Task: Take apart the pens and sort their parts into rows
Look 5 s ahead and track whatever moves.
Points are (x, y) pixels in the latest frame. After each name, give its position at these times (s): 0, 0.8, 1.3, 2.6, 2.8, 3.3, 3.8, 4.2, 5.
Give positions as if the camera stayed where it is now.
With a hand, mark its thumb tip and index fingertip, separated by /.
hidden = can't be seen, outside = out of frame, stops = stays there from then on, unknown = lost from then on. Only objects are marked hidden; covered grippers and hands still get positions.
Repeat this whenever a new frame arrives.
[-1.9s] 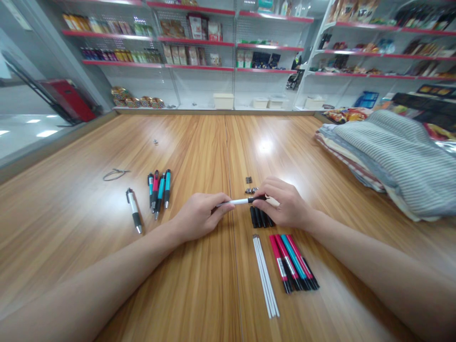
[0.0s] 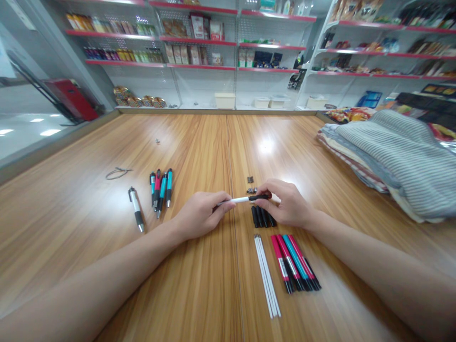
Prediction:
black pen grip: (259, 197) (259, 195) (262, 193) (261, 194) (265, 188) (267, 185) (273, 180) (276, 181) (272, 189)
white ink refill: hidden hidden hidden (240, 199) (238, 196) (235, 187) (237, 189) (237, 188) (240, 196)
left hand: (232, 205)/(230, 208) (233, 205)/(230, 208) (232, 204)/(230, 209) (233, 204)/(230, 205) (231, 201)/(228, 203) (228, 194)/(230, 197) (229, 196)/(230, 200) (229, 196)/(230, 200) (233, 202)/(234, 206)
right hand: (258, 202)/(259, 197) (257, 202)/(254, 196) (259, 200)/(256, 194) (260, 197)/(253, 195) (264, 191)/(259, 188) (267, 187)/(257, 185) (268, 184)/(263, 179) (268, 182)/(268, 186) (260, 198)/(253, 185)

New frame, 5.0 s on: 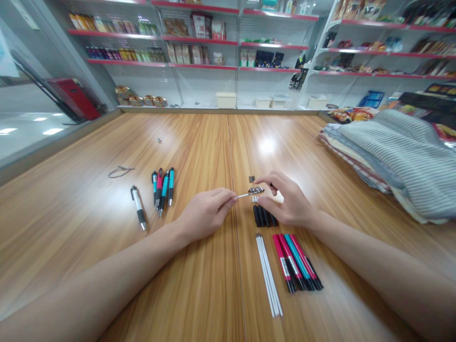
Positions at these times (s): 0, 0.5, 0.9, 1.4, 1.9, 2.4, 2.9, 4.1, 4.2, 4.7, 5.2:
black pen grip: (274, 188) (274, 199) (282, 181) (272, 174) (275, 176) stops
white ink refill: (242, 196) (244, 200) (241, 189) (241, 187) stops
small metal spring: hidden hidden (267, 178) (259, 175) (260, 176) (260, 176) (259, 178) stops
left hand: (235, 201)/(235, 206) (236, 205)/(236, 208) (232, 197)/(232, 202) stops
right hand: (262, 198)/(255, 184) (261, 200)/(256, 199) (269, 180)/(268, 181) (264, 175)/(267, 177) (262, 178)/(266, 180) (265, 175)/(261, 173) (263, 177)/(258, 174) (261, 179)/(259, 179) stops

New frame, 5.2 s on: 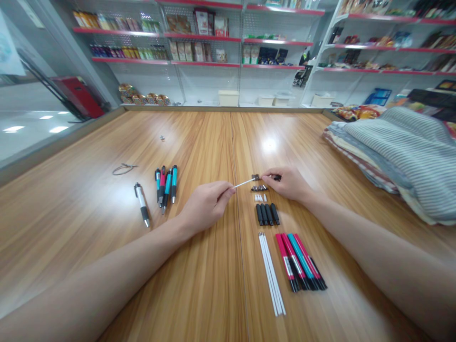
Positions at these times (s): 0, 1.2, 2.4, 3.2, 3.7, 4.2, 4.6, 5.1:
black pen grip: (276, 177) (285, 169) (290, 216) (283, 216) (281, 216) stops
white ink refill: (243, 183) (242, 184) (242, 184) (244, 187) (259, 216) (260, 220) (260, 219) (257, 207)
left hand: (233, 192)/(234, 197) (232, 192)/(233, 196) (232, 192)/(233, 196) (234, 195)/(235, 199) (243, 218)/(250, 218) (244, 222)/(256, 217) (244, 222)/(256, 217) (243, 212)/(248, 211)
right hand: (264, 178)/(261, 179) (278, 169)/(280, 170) (284, 217)/(294, 219) (276, 210)/(289, 217) (277, 208)/(288, 216) (275, 208)/(286, 216) (275, 206)/(285, 215) (276, 168)/(281, 178)

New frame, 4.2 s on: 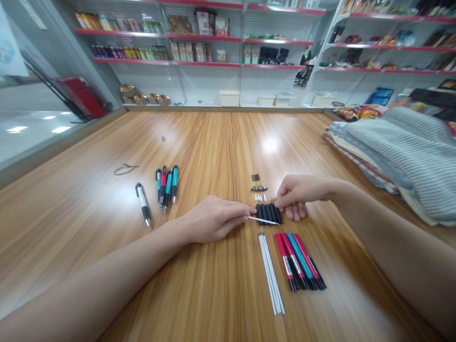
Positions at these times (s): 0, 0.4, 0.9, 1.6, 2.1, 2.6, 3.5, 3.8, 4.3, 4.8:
white ink refill: (260, 219) (260, 219) (257, 207) (249, 196) (251, 190) (254, 187) (251, 237) (256, 261) (258, 268) (259, 276)
left hand: (244, 221)/(256, 217) (244, 221)/(256, 217) (243, 212)/(248, 211) (240, 203)/(242, 206) (239, 200)/(241, 204) (234, 195)/(237, 203) (242, 233)/(260, 231) (248, 251)/(254, 250) (244, 236)/(250, 232) (241, 236)/(249, 238)
right hand: (275, 208)/(287, 216) (275, 206)/(285, 215) (276, 168)/(281, 178) (261, 196)/(262, 195) (267, 180)/(268, 186) (273, 172)/(275, 182) (258, 198)/(262, 203) (263, 187)/(264, 193) stops

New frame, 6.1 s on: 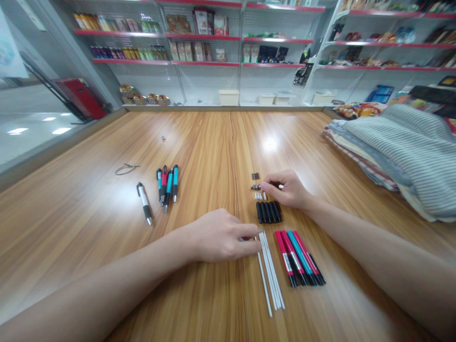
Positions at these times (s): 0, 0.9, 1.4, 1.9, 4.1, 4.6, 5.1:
left hand: (252, 243)/(253, 245) (250, 239)/(252, 239) (252, 240)/(251, 240) (254, 256)/(268, 256) (248, 232)/(265, 227) (252, 233)/(264, 224) (246, 220)/(262, 211)

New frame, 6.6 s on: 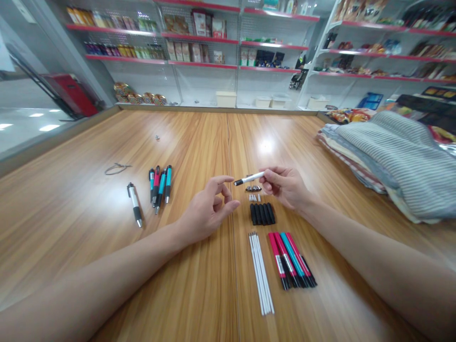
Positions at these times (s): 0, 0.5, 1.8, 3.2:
white pen barrel with black clip: (249, 179) (239, 191) (235, 185) (235, 186)
small white clicker piece: hidden hidden (262, 176) (264, 197)
left hand: (236, 203)/(234, 182) (224, 199)/(231, 193) (219, 192)/(222, 184) (220, 193)/(224, 184)
right hand: (266, 173)/(261, 171) (254, 194)/(246, 188) (266, 175)/(262, 178) (267, 199)/(267, 197)

